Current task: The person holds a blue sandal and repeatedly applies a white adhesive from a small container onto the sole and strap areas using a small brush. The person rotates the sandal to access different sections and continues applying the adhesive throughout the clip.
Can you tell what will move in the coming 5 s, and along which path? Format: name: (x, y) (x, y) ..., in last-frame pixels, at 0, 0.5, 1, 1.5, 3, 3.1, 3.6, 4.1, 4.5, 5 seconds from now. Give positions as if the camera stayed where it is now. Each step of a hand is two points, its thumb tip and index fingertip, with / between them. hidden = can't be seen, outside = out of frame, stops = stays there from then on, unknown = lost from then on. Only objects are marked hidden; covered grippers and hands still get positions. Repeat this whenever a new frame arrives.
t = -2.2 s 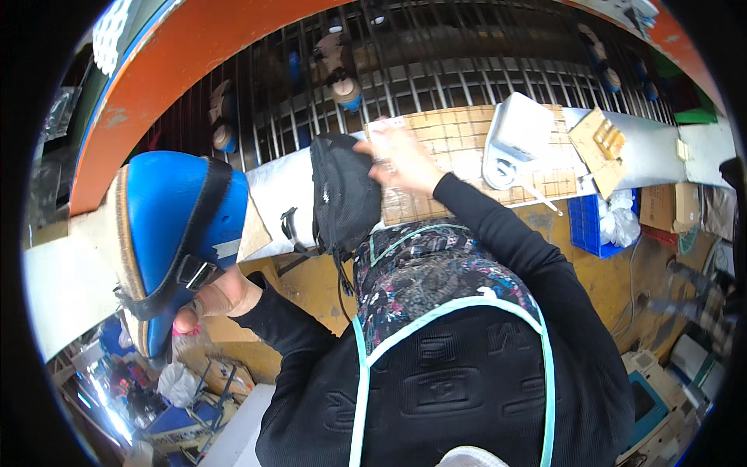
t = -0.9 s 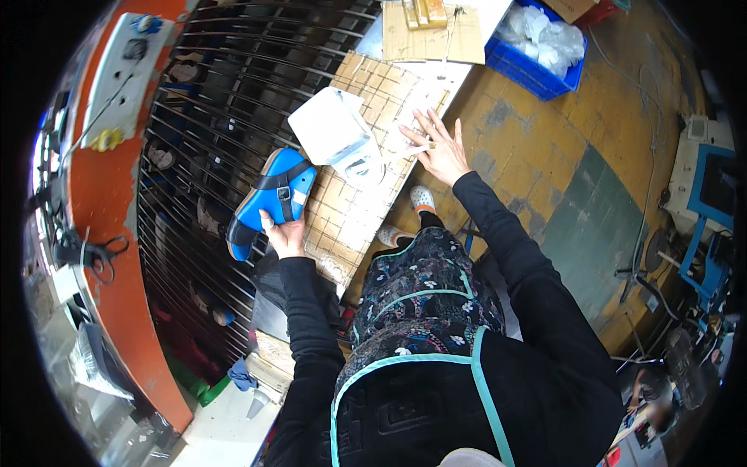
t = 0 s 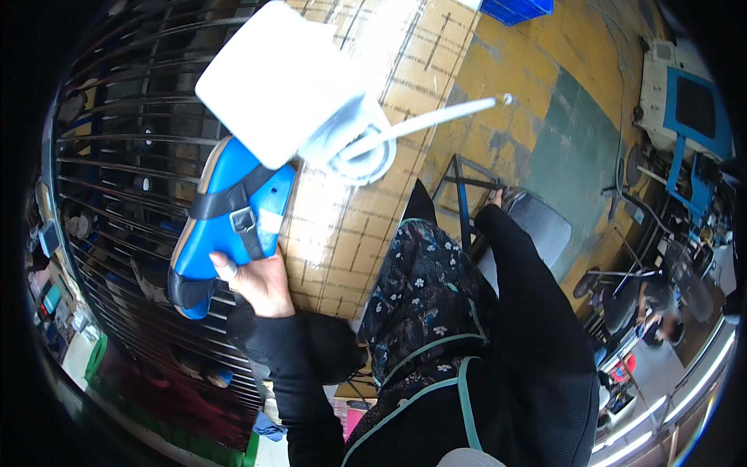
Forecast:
black-strapped sandal on blue last: (231, 219) (237, 204) (249, 197) (233, 227) (227, 209) (229, 213) (236, 207) (221, 218) (229, 230) (245, 236)
black mesh pouch: (251, 333) (251, 333) (251, 333) (251, 333) (303, 321) (304, 323) (312, 372) stops
black padded stool: (528, 236) (489, 210) hidden hidden hidden hidden hidden hidden hidden hidden
left hand: (208, 256)/(220, 215) (215, 223)/(228, 190) (237, 219)/(244, 189) (231, 227)/(229, 202) (256, 201)/(212, 186) (259, 205)/(211, 186) (269, 194)/(236, 174) (250, 208)/(213, 193) (256, 219)/(218, 198) (269, 240)/(238, 227)
right hand: (475, 210)/(479, 198) (424, 180)/(427, 169) (415, 143)/(415, 128) (443, 89)/(448, 89) (274, 339)/(262, 322) (279, 339)/(270, 320) (315, 353)/(315, 356) (432, 160)/(450, 160) (400, 148)/(403, 139) (436, 119)/(430, 109)

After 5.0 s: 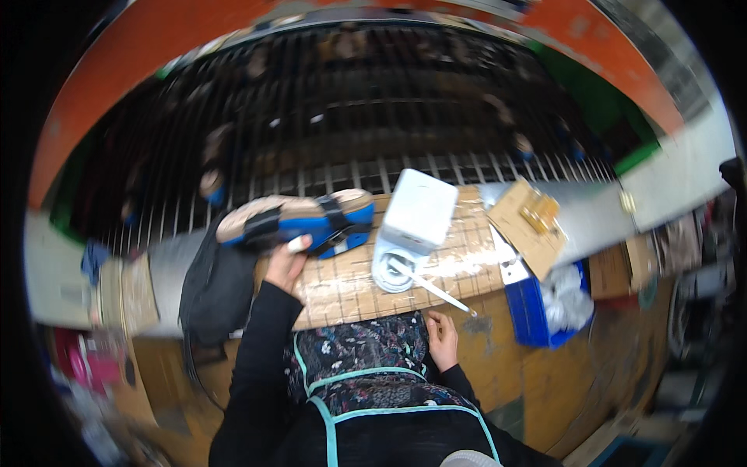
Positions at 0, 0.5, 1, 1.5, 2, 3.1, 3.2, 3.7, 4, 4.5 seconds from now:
black-strapped sandal on blue last: (301, 222) (311, 212) (308, 215) (251, 198) (229, 223) (275, 269) (272, 262) (309, 242) (299, 236) (301, 238)
small white glue brush: (434, 290) (434, 290) (434, 290) (420, 279) (421, 276) (424, 282) (427, 285) (385, 244) (338, 229) (337, 184)
left hand: (306, 240)/(302, 215) (311, 224)/(310, 204) (299, 222)/(304, 204) (230, 244)/(254, 197) (208, 280)/(218, 209) (208, 216)/(262, 208) (225, 247)/(243, 209) (313, 230)/(290, 221) (313, 238)/(298, 230) (312, 245)/(300, 244)
right hand: (429, 319)/(432, 314) (436, 309)/(437, 312) (493, 313)/(487, 318) (434, 285)/(446, 274) (423, 296)/(441, 280) (441, 288)/(443, 286) (442, 286)/(440, 293) (403, 259)/(410, 244) (364, 245)/(363, 227) (370, 203)/(370, 183)

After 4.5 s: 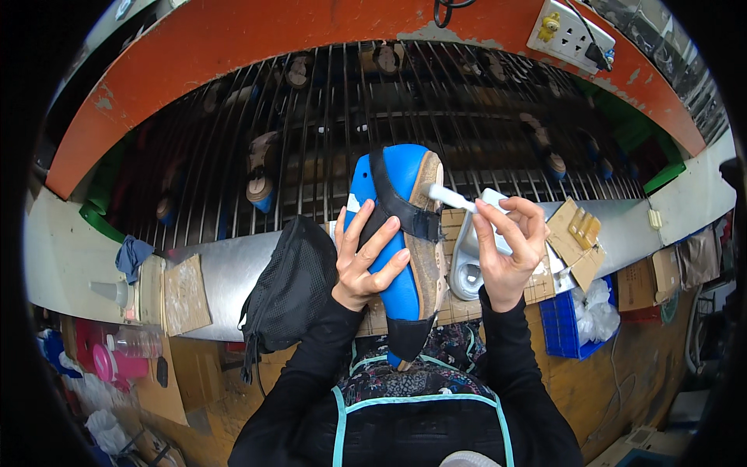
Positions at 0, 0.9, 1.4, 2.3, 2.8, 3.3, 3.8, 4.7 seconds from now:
black-strapped sandal on blue last: (403, 248) (411, 250) (396, 255) (389, 251) (387, 247) (386, 243) (373, 237) (378, 235)
small white glue brush: (459, 202) (459, 226) (453, 257) (442, 252) (443, 275) (453, 240) (436, 276) (435, 295)
left hand: (408, 254)/(408, 253) (412, 251)/(415, 247) (405, 252)/(400, 241) (396, 249)/(397, 244) (398, 242)/(389, 231) (393, 232)/(377, 218) (386, 224)/(364, 207) (390, 221)/(362, 191)
right hand: (472, 220)/(478, 203) (484, 237)/(485, 220) (466, 264)/(468, 250) (464, 263)/(464, 249) (458, 285)/(459, 270) (464, 264)/(466, 251) (448, 290)/(447, 276) (452, 300)/(454, 287)

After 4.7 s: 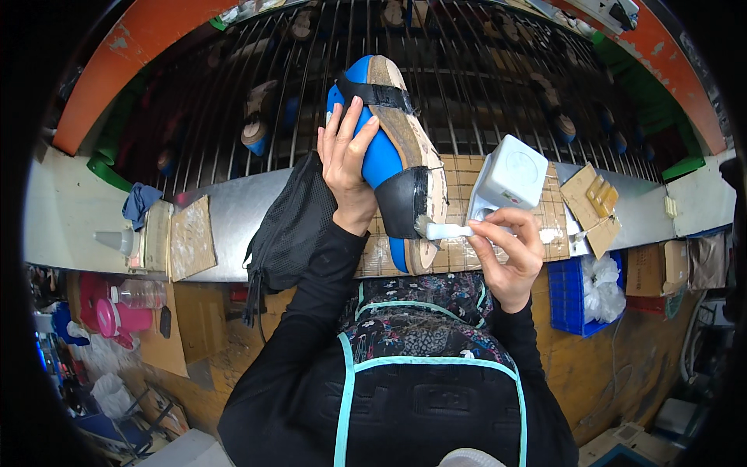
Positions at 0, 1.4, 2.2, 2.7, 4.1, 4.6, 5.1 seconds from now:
black-strapped sandal on blue last: (394, 163) (399, 156) (426, 161) (433, 175) (452, 227) (434, 230) (367, 210)
small white glue brush: (452, 231) (463, 205) (465, 171) (458, 163) (472, 180) (513, 227) (503, 230)
left hand: (408, 152)/(381, 117) (391, 150)/(382, 112) (416, 179)/(409, 137) (432, 240)/(447, 191) (443, 294)/(467, 255) (425, 293)/(448, 248) (308, 170)/(381, 162)
right hand: (469, 238)/(472, 222) (475, 221)/(478, 206) (477, 184)/(479, 166) (470, 174)/(469, 157) (486, 191)/(485, 177) (522, 237)/(522, 226) (515, 240)/(518, 237)

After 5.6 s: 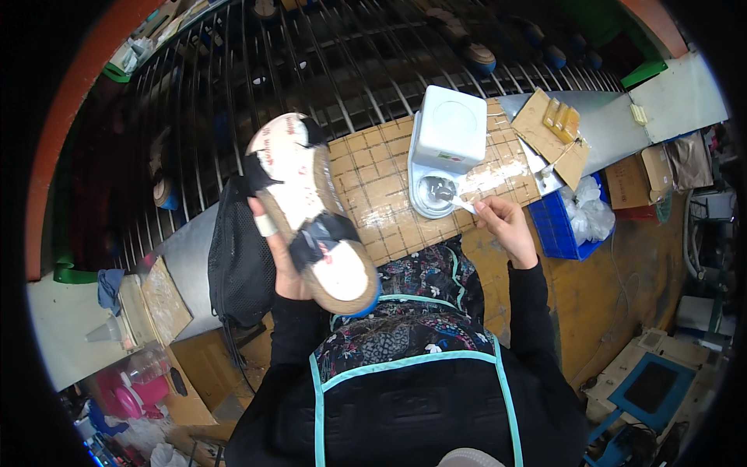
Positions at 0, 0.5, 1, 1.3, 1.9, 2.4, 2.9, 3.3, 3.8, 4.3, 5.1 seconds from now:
black-strapped sandal on blue last: (309, 216) (364, 198) (354, 205) (357, 207) (366, 214) (352, 218) (344, 216) (338, 207) (341, 202) (345, 203) (334, 204)
small white glue brush: (463, 204) (392, 180) (370, 140) (379, 152) (399, 172) (374, 181) (377, 197) (382, 215) (395, 232) (403, 241) (415, 241)
left hand: (246, 207)/(303, 181) (329, 193)/(360, 177) (344, 212)/(353, 179) (340, 205)/(360, 181) (320, 184)/(363, 167) (321, 201)/(350, 185) (312, 196)/(344, 181) (301, 184)/(336, 167) (307, 172)/(340, 160) (316, 169)/(348, 155) (309, 177)/(322, 157)
right hand: (473, 204)/(469, 210) (420, 192)/(421, 173) (400, 158)/(398, 140) (403, 163)/(404, 147) (418, 183)/(416, 170) (396, 196)/(395, 179) (399, 205)/(398, 191) (405, 218)/(403, 206) (421, 231)/(415, 217) (424, 235)/(420, 218) (436, 248)/(434, 236)

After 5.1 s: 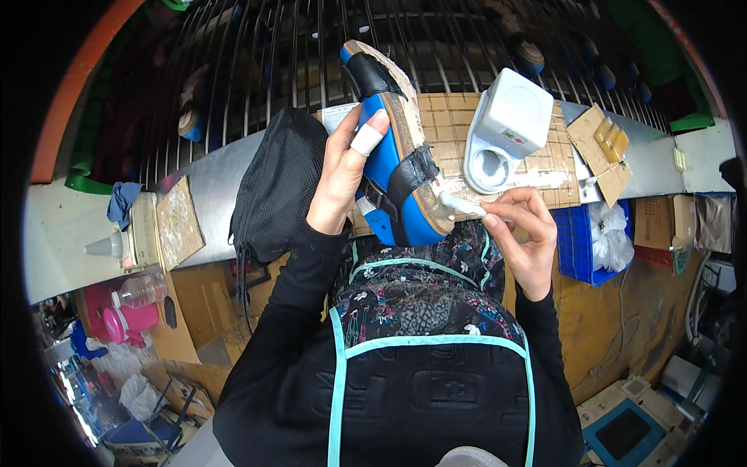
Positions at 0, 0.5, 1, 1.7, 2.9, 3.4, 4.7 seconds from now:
black-strapped sandal on blue last: (394, 149) (395, 147) (403, 153) (406, 179) (439, 239) (430, 218) (372, 150)
small white glue brush: (466, 207) (456, 183) (471, 203) (441, 196) (443, 214) (491, 155) (494, 168)
left hand: (380, 114)/(390, 104) (385, 118)/(387, 105) (388, 98)/(408, 105) (398, 122)/(435, 127) (438, 185)/(487, 230) (435, 158)/(485, 194) (324, 124)/(377, 123)
right hand: (484, 219)/(485, 206) (478, 198)/(481, 183) (487, 209)/(487, 193) (459, 195)/(456, 178) (470, 201)/(458, 186) (513, 162)/(507, 146) (510, 179)/(511, 178)

